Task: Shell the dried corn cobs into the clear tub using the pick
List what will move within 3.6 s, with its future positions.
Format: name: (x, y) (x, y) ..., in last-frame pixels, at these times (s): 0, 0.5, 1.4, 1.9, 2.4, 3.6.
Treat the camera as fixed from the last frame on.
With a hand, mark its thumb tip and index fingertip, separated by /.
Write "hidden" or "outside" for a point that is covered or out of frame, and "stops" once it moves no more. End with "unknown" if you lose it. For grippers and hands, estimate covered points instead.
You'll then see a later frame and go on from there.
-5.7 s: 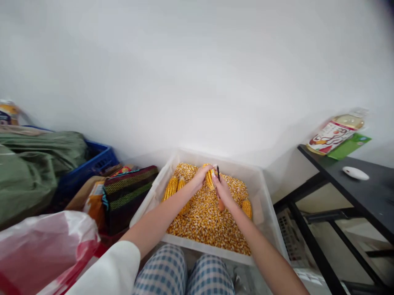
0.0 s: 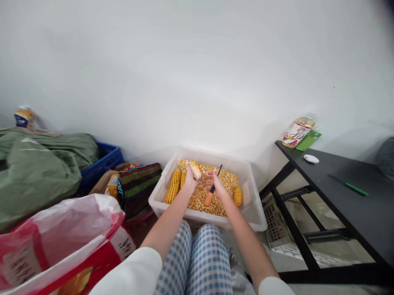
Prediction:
orange-handled black pick: (214, 186) (212, 191) (215, 186) (220, 215) (215, 195) (203, 189)
dried corn cob: (195, 170) (194, 170) (185, 168) (187, 169) (192, 168) (195, 169)
left hand: (188, 163)/(196, 165) (190, 162)/(196, 165) (178, 164)/(186, 165) (180, 164)/(188, 166) (187, 162)/(193, 165) (194, 166)/(198, 172)
right hand: (214, 171)/(208, 173) (210, 175)/(203, 181) (213, 191)/(210, 198) (226, 221)/(224, 241) (214, 204)/(212, 206) (201, 189)/(198, 195)

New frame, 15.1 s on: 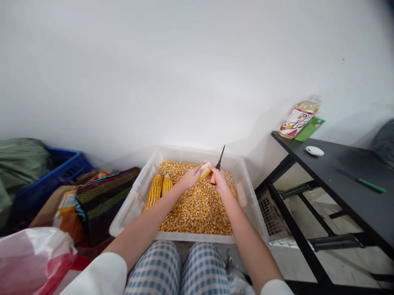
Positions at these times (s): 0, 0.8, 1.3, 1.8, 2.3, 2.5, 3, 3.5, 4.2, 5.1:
left hand: (203, 168)/(207, 165) (206, 172)/(206, 169) (203, 166)/(207, 168) (207, 179)/(206, 168) (208, 180)/(208, 168) (208, 179)/(208, 168) (209, 179)/(209, 166) (208, 180)/(208, 167) stops

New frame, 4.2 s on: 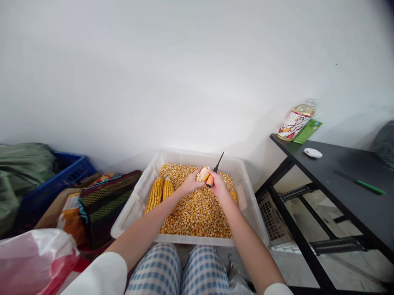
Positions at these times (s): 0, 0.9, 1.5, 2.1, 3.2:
left hand: (205, 182)/(203, 168) (206, 185)/(203, 168) (211, 181)/(208, 169) (210, 183)/(207, 170) (201, 167)/(198, 165)

